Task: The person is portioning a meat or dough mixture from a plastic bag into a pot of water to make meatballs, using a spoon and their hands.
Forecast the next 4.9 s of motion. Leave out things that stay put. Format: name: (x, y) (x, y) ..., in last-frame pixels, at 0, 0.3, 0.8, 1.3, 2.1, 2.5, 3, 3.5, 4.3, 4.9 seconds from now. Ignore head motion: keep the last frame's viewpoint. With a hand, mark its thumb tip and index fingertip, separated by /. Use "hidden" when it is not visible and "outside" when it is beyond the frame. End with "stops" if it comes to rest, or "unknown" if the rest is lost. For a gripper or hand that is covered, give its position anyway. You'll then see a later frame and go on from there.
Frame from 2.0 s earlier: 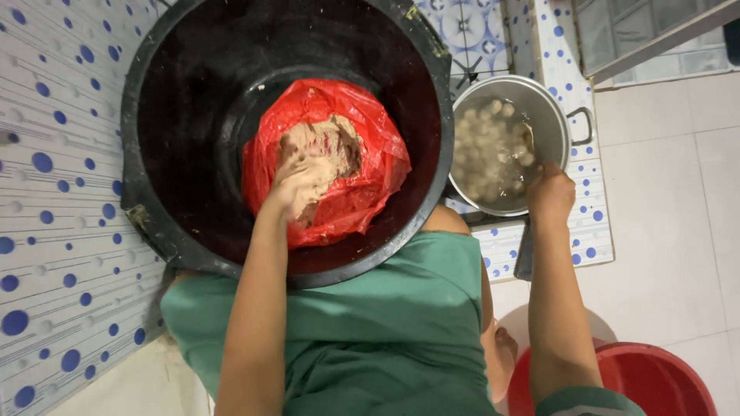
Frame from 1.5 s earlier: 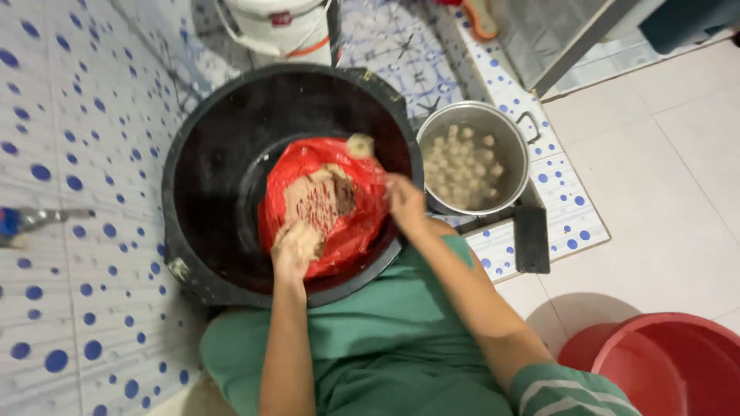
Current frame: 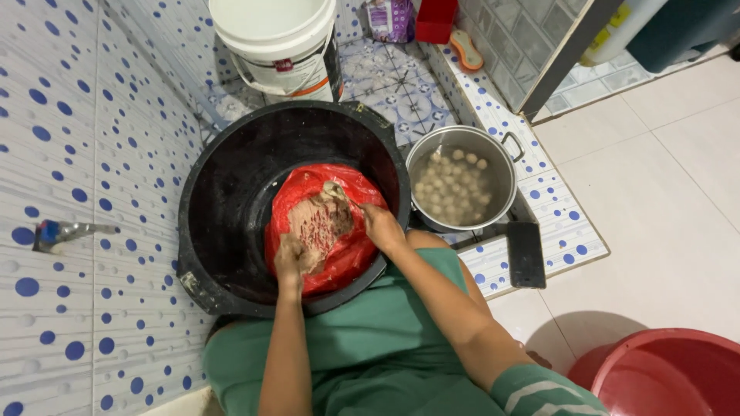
metal spoon: (343, 198) (342, 198) (340, 197) (341, 196) (337, 197) (332, 190) (295, 219) (301, 233) (460, 191) (372, 212)
handful of beige meat paste: (303, 254) (310, 250) (316, 248) (315, 249) (310, 250) (300, 246) (302, 245) (309, 249) (318, 244) (305, 247)
beige meatball: hidden hidden hidden hidden hidden hidden (294, 237) (296, 234) (449, 188) hidden
left hand: (286, 238)/(295, 242) (311, 238)/(300, 220) (328, 232)/(318, 232) (330, 236)/(317, 229) (322, 242)/(310, 232) (299, 229)/(299, 233) (315, 234)/(304, 229) (318, 242)/(315, 233) (327, 241)/(325, 240) (318, 226)/(304, 225)
right hand: (367, 213)/(358, 205) (366, 214)/(358, 206) (364, 211)/(357, 206) (363, 211)/(359, 207) (361, 213)/(357, 210) (358, 208)/(354, 205) (330, 232)/(323, 227) (331, 244)/(326, 241) (476, 200)/(476, 199) (398, 228)/(395, 224)

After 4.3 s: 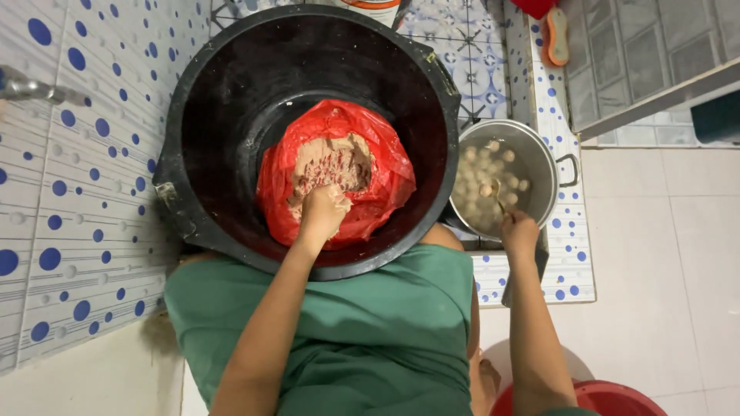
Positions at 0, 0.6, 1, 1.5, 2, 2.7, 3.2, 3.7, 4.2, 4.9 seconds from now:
metal spoon: (497, 198) (413, 193) (356, 231) (364, 208) (375, 173) stops
handful of beige meat paste: (333, 202) (340, 217) (330, 210) (288, 204) (304, 204) (328, 223) (332, 219) (327, 220) (332, 227) (333, 228)
left hand: (345, 203)/(342, 200) (362, 198)/(346, 191) (339, 194)/(339, 185) (292, 180)/(286, 180) (308, 189)/(308, 193) (345, 203)/(333, 214) (353, 211)/(346, 198) (333, 201)/(336, 205) (347, 215)/(338, 220) (348, 220)/(342, 216)
right hand: (511, 213)/(509, 211) (436, 223)/(432, 216) (383, 247)/(376, 247) (388, 228)/(382, 227) (393, 201)/(389, 195) stops

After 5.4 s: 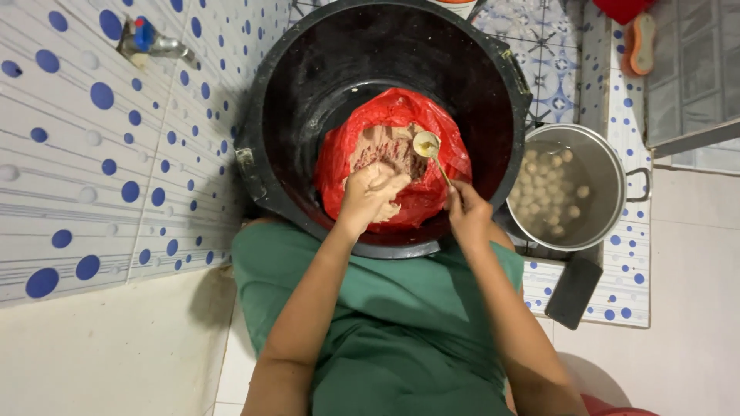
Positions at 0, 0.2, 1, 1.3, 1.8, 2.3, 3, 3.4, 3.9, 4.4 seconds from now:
metal spoon: (435, 157) (421, 165) (407, 200) (503, 190) (553, 198) (429, 212) (424, 198) (436, 157) stops
handful of beige meat paste: (384, 194) (383, 197) (371, 189) (375, 188) (386, 191) (398, 191) (360, 182) (379, 186) (379, 198) (387, 193)
beige meatball: (380, 174) (379, 180) (394, 189) (491, 169) hidden hidden hidden hidden hidden hidden
left hand: (399, 174)/(392, 174) (407, 183)/(398, 174) (387, 192)/(385, 189) (390, 191)/(386, 182) (401, 188)/(394, 191) (401, 161)/(395, 162) (372, 166)/(363, 163) (402, 178)/(374, 189) (399, 188)/(387, 184) (407, 180)/(403, 175)
right hand: (453, 188)/(449, 182) (448, 202)/(443, 193) (436, 220)/(428, 222) (522, 218)/(515, 214) (562, 221)/(560, 216) (454, 232)/(450, 230) (446, 217)/(442, 216) (453, 183)/(448, 176) stops

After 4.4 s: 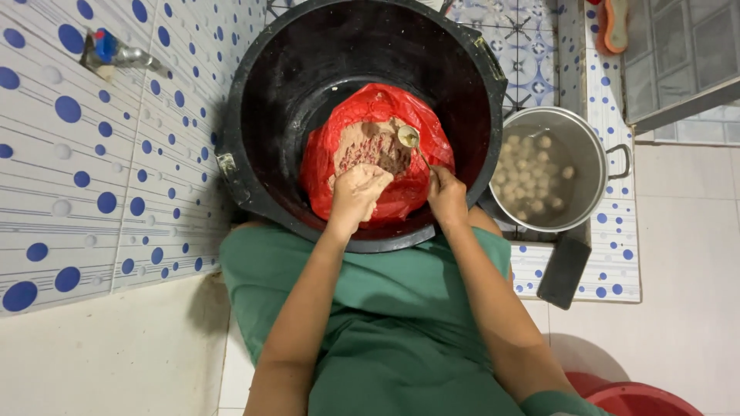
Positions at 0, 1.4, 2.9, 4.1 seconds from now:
metal spoon: (416, 147) (415, 147) (385, 175) (536, 187)
left hand: (387, 174)/(383, 170) (379, 174)/(378, 188) (388, 192)/(382, 185) (384, 188)/(378, 189)
right hand: (433, 173)/(430, 167) (433, 171)/(430, 166) (419, 207)/(414, 201) (546, 204)/(544, 202)

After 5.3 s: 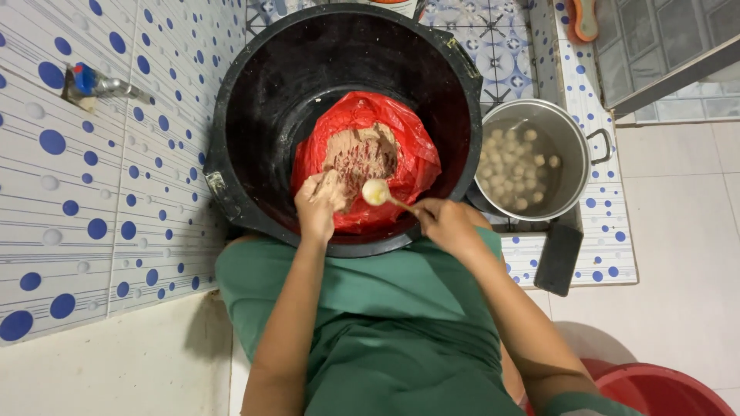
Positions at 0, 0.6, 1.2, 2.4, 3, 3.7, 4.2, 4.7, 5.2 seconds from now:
metal spoon: (388, 199) (396, 155) (397, 155) (396, 157) (403, 152) (371, 185) (376, 203) (492, 167) (521, 167)
handful of beige meat paste: (327, 190) (351, 193) (358, 200) (360, 198) (355, 200) (362, 207) (352, 205) (355, 205) (365, 206)
beige meatball: hidden hidden (353, 194) hidden hidden (352, 196) (361, 198) (476, 151) hidden
left hand: (335, 176)/(332, 177) (367, 186)/(363, 187) (377, 193)/(367, 204) (387, 194)/(377, 182) (371, 193)/(367, 190) (377, 201)/(368, 203) (367, 202)/(366, 203) (364, 207)/(363, 206) (375, 200)/(367, 209)
right hand: (414, 211)/(412, 213) (418, 178)/(413, 171) (416, 177)/(413, 171) (416, 176)/(413, 172) (426, 177)/(420, 172) (414, 216)/(405, 210) (402, 221)/(397, 219) (510, 189)/(506, 191) (533, 188)/(529, 184)

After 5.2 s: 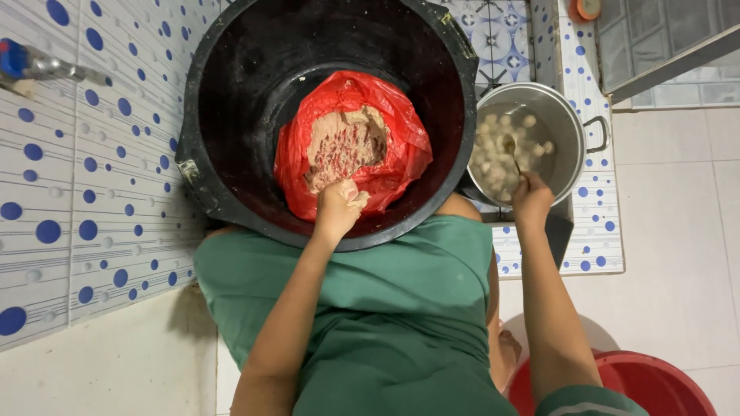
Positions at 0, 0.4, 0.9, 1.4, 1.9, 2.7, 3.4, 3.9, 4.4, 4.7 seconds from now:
metal spoon: (513, 155) (392, 204) (363, 217) (332, 227) (351, 190) (382, 141) stops
handful of beige meat paste: (350, 196) (344, 189) (330, 201) (321, 196) (311, 195) (348, 196) (353, 195) (347, 200) stops
left hand: (361, 190)/(353, 199) (361, 186)/(350, 184) (357, 199)/(356, 201) (308, 175)/(318, 185) (318, 184)/(307, 167) (349, 181)/(359, 191) (368, 193)/(364, 176) (373, 199)/(362, 204) (374, 198)/(369, 187) (369, 200)/(361, 205)
right hand: (525, 177)/(521, 173) (425, 221)/(421, 221) (395, 224)/(387, 223) (380, 250)/(368, 241) (388, 218)/(380, 212) (404, 165)/(401, 158) stops

